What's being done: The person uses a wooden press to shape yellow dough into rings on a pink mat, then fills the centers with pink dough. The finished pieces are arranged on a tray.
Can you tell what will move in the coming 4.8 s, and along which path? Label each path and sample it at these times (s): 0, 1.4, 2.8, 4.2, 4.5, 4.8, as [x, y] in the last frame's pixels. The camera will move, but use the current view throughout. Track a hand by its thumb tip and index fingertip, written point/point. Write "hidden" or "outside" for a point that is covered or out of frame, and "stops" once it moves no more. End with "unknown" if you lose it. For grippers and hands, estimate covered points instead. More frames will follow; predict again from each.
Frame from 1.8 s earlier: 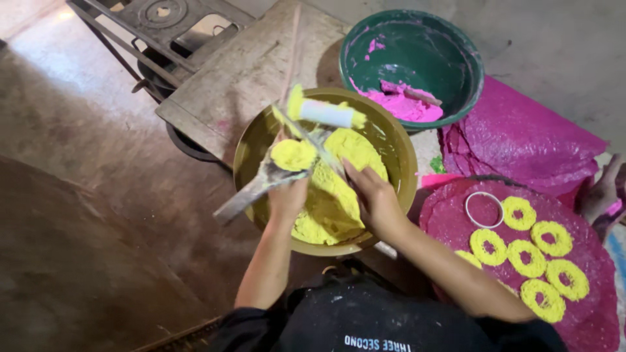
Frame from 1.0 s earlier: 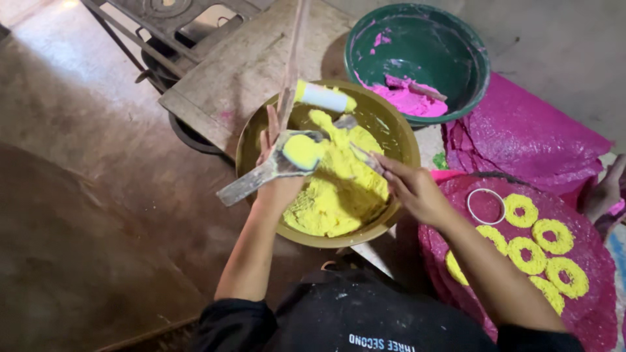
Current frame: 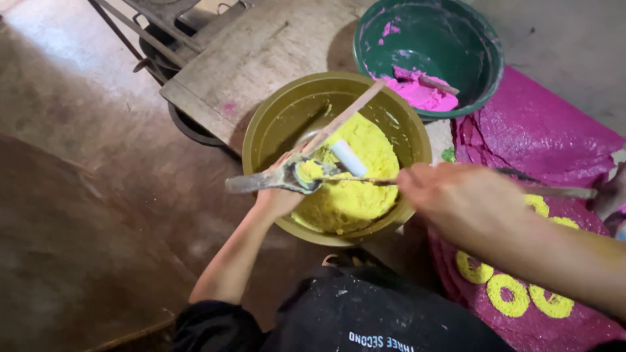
wooden dough press with yellow residue: [301, 172] [286, 145] [484, 261] [597, 275] [566, 266] [542, 276]
wooden spatula with yellow dough: [377, 181] [340, 189] [329, 187] stops
round pink mat with yellow dough rings: [518, 266] [518, 266] [518, 266] [505, 243] [526, 247] [557, 239]
left hand: [322, 180]/[315, 145] [306, 151]/[297, 123] [470, 272]/[478, 254] [432, 263]/[424, 238] [445, 254]/[425, 213] [487, 176]/[544, 172]
right hand: [423, 196]/[413, 187] [360, 199]/[348, 174] [539, 313]/[564, 308] [571, 338]/[576, 309] [566, 333]/[543, 296] [589, 316]/[522, 323]

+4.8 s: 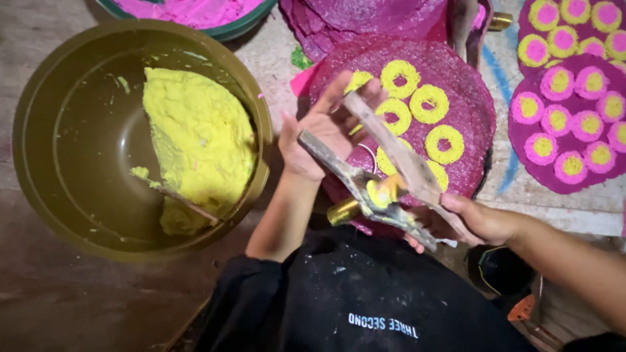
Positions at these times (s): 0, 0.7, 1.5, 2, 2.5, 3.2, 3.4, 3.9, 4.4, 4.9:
wooden dough press with yellow residue: [393, 186] [375, 145] [370, 148] [481, 149] [518, 156] [502, 151] [475, 147] [394, 159] [371, 158] [344, 148]
white ring mold: [360, 161] hidden hidden [359, 162] [388, 193] [354, 174] stops
round pink mat with yellow dough rings: [401, 132] [401, 132] [401, 132] [401, 132] [401, 132] [396, 134] [405, 128] [408, 144] stops
left hand: [286, 124]/[345, 79] [284, 97]/[300, 92] [286, 86]/[306, 91] [370, 189]/[342, 133] [388, 219]/[373, 162] [308, 166]/[294, 140] [308, 131]/[300, 105] [280, 103]/[311, 105] [280, 121]/[296, 124] [253, 106]/[272, 117]
right hand: [446, 192]/[407, 221] [411, 159]/[416, 195] [404, 163]/[407, 188] [532, 198]/[466, 190] [547, 210]/[474, 192] [528, 200]/[458, 193] [509, 177]/[449, 179] [423, 148]/[435, 190] [400, 153]/[416, 176] [377, 155]/[379, 159]

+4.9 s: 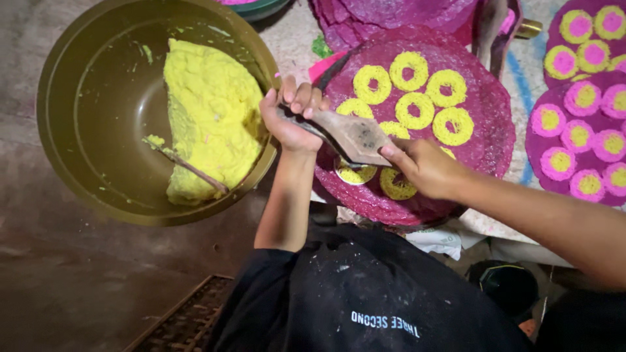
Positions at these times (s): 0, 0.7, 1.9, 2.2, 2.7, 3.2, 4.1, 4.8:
wooden dough press with yellow residue: [354, 139] [483, 136] [327, 2] stops
wooden dough press with pink residue: [496, 27] [496, 27] [490, 17] [509, 6] [405, 151] [375, 150] [365, 101] [416, 113]
white ring mold: [355, 166] [355, 167] [283, 166] stops
left hand: [270, 90]/[287, 103] [366, 190]/[341, 141] [292, 190]/[256, 170] [286, 183]/[274, 167] [295, 72]/[353, 69] [295, 91]/[318, 104] [294, 45]/[315, 61] [343, 54]/[359, 70]
right hand: [386, 151]/[388, 157] [531, 172]/[477, 179] [458, 60]/[506, 52] [493, 32]/[519, 33] [437, 163]/[414, 195] [407, 161]/[414, 181] [397, 113]/[403, 144] [440, 130]/[445, 152]

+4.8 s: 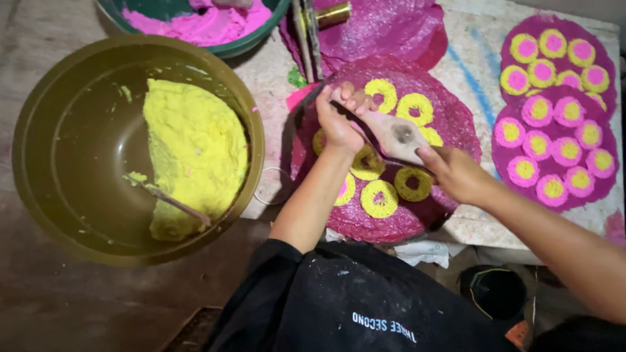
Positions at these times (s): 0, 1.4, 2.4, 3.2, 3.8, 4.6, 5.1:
wooden dough press with pink residue: [396, 137] [405, 171] [231, 318] outside outside [99, 67] [79, 120]
wooden spatula with pink dough: [227, 3] [227, 3] [227, 3] outside outside [153, 65] outside
left hand: [326, 82]/[342, 96] [348, 106]/[363, 125] [194, 304]/[195, 291] outside outside [123, 74]/[100, 7] [100, 135]/[88, 117]
right hand: [420, 149]/[427, 169] [432, 188]/[430, 197] [281, 349]/[301, 298] [217, 6]/[219, 1] outside [205, 88]/[174, 69] [165, 160]/[80, 123]

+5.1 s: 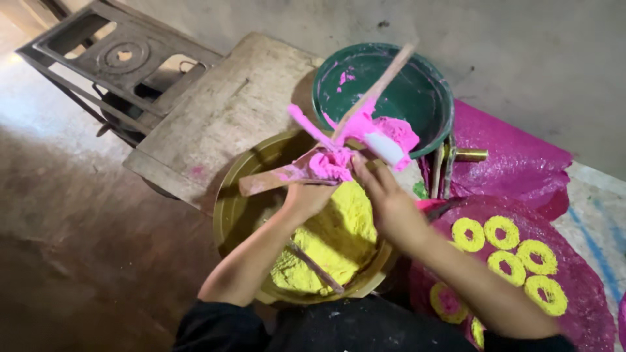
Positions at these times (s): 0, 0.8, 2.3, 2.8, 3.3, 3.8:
wooden dough press with pink residue: [335, 156] [299, 145] [305, 146] [319, 148] [323, 166] [330, 201]
wooden spatula with pink dough: [323, 137] [361, 178] [339, 195] [358, 178] [376, 179] [352, 214]
left hand: [339, 169]/[341, 157] [311, 168]/[316, 158] [314, 150]/[307, 118] [321, 156]/[312, 129] [314, 174]/[317, 135] [335, 211]/[342, 192]
right hand: [378, 200]/[356, 160] [381, 197]/[380, 222] [365, 217]/[358, 201] [371, 206]/[367, 186] [409, 186]/[397, 192] [369, 222]/[356, 206]

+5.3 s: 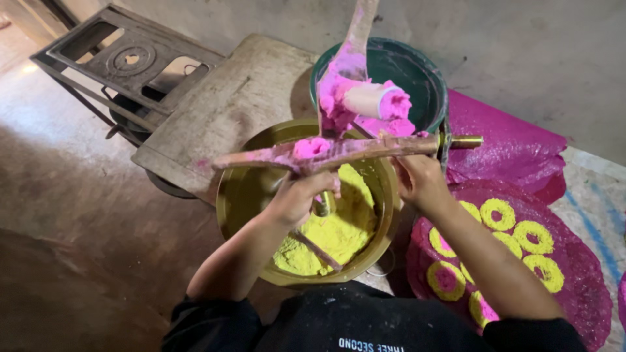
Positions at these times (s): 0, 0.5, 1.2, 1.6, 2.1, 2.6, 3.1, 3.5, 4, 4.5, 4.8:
wooden dough press with pink residue: [325, 142] [311, 148] [329, 180] [294, 180] [276, 172] [284, 166] [247, 136] [436, 226] [552, 328] outside outside
wooden spatula with pink dough: [367, 132] [409, 142] [372, 185] [360, 192] [338, 188] [326, 163] [389, 123] [344, 110] [344, 110] hidden hidden
round pink mat with yellow dough rings: [509, 259] [509, 259] [509, 259] [509, 259] [509, 259] [509, 259] [509, 259] [509, 259] [509, 259] [536, 240] [505, 244]
left hand: [335, 178]/[336, 178] [317, 182]/[318, 175] [326, 202]/[332, 161] [315, 198]/[320, 184] [297, 180]/[289, 158] [300, 172]/[288, 141] [271, 162]/[269, 158] [410, 258]/[424, 233] [560, 347]/[562, 326] [516, 272]/[483, 238] [459, 290]/[442, 267]
right hand: [393, 168]/[389, 150] [419, 157]/[411, 135] [424, 198]/[392, 177] [423, 213]/[389, 188] [393, 214]/[366, 183] [354, 190]/[344, 171] [403, 137]/[402, 103] [533, 197]/[488, 135] outside/[614, 315] outside/[607, 316] outside

